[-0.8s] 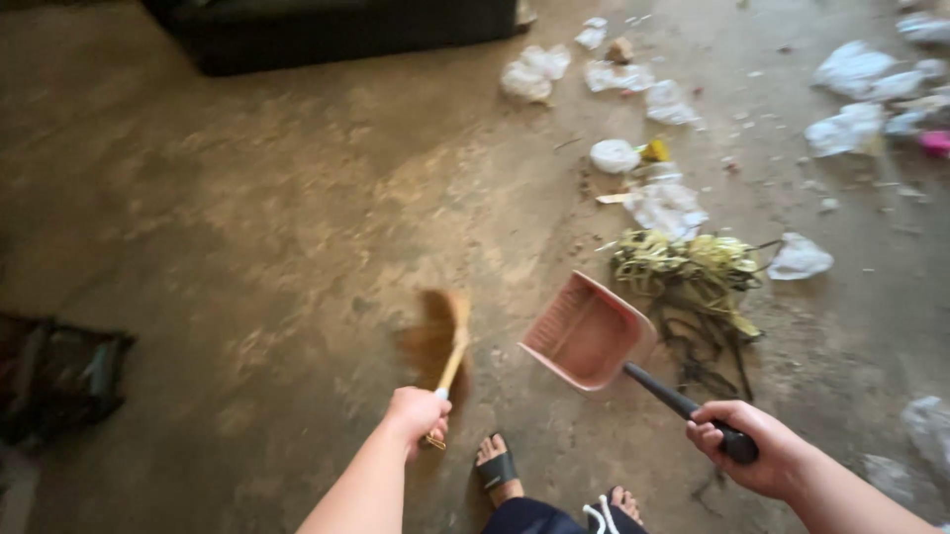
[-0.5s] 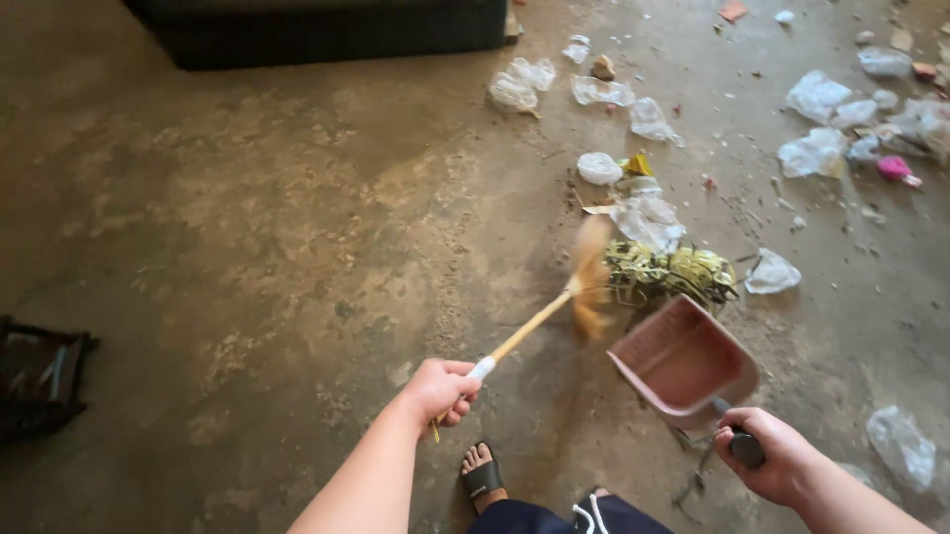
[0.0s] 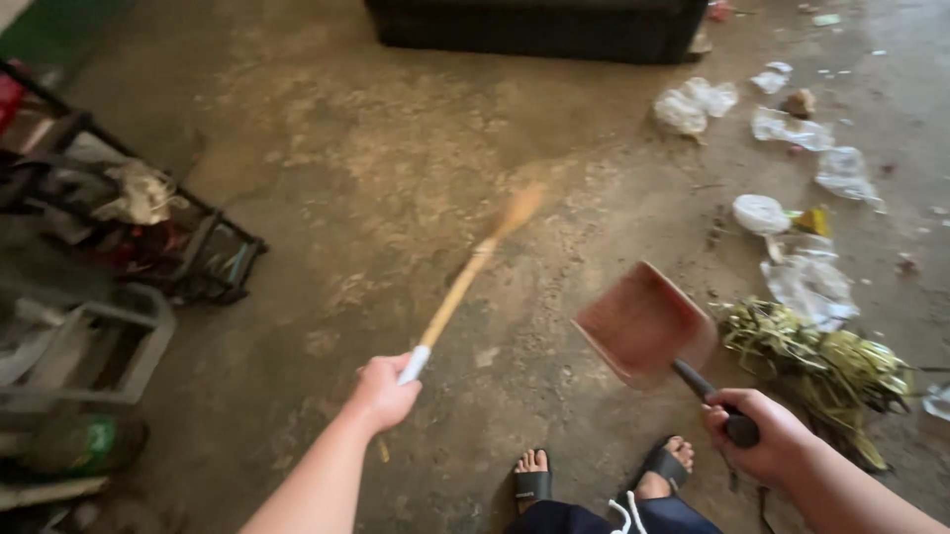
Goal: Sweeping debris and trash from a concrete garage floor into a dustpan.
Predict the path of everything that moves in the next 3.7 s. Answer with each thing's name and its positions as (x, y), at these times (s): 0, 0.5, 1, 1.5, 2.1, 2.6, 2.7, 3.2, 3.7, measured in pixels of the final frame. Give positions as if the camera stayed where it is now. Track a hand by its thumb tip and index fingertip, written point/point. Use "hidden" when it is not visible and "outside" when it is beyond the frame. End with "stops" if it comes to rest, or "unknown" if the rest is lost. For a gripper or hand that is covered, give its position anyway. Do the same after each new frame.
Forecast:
straw broom with wooden handle: (478, 260) (449, 351) (751, 307) (586, 226) (459, 273) (676, 236) (674, 228) (466, 167) (472, 278)
pink dustpan with black handle: (649, 329) (620, 309) (871, 397) (731, 320) (611, 275) (780, 301) (784, 312) (623, 242) (622, 238)
pile of yellow-green plant strips: (813, 356) (813, 356) (766, 343) (804, 357) (804, 357) (741, 301) (726, 289) (758, 285) (758, 285)
crumpled clear plastic bag: (807, 285) (807, 285) outside (829, 286) (829, 286) (780, 221) (771, 224) (807, 257) (807, 257)
left hand: (415, 382)/(420, 354) (448, 387)/(445, 391) (668, 370)/(672, 368) (527, 315)/(526, 300) (467, 299)/(465, 303) (596, 280)/(600, 280) (592, 279)/(592, 281) (442, 257)/(444, 244) (478, 309)/(473, 312)
right hand: (714, 398)/(723, 403) (729, 385)/(738, 391) (905, 473)/(917, 482) (802, 377)/(806, 381) (721, 333)/(716, 341) (817, 375)/(820, 379) (814, 374)/(817, 377) (694, 285)/(701, 290) (722, 294)/(727, 300)

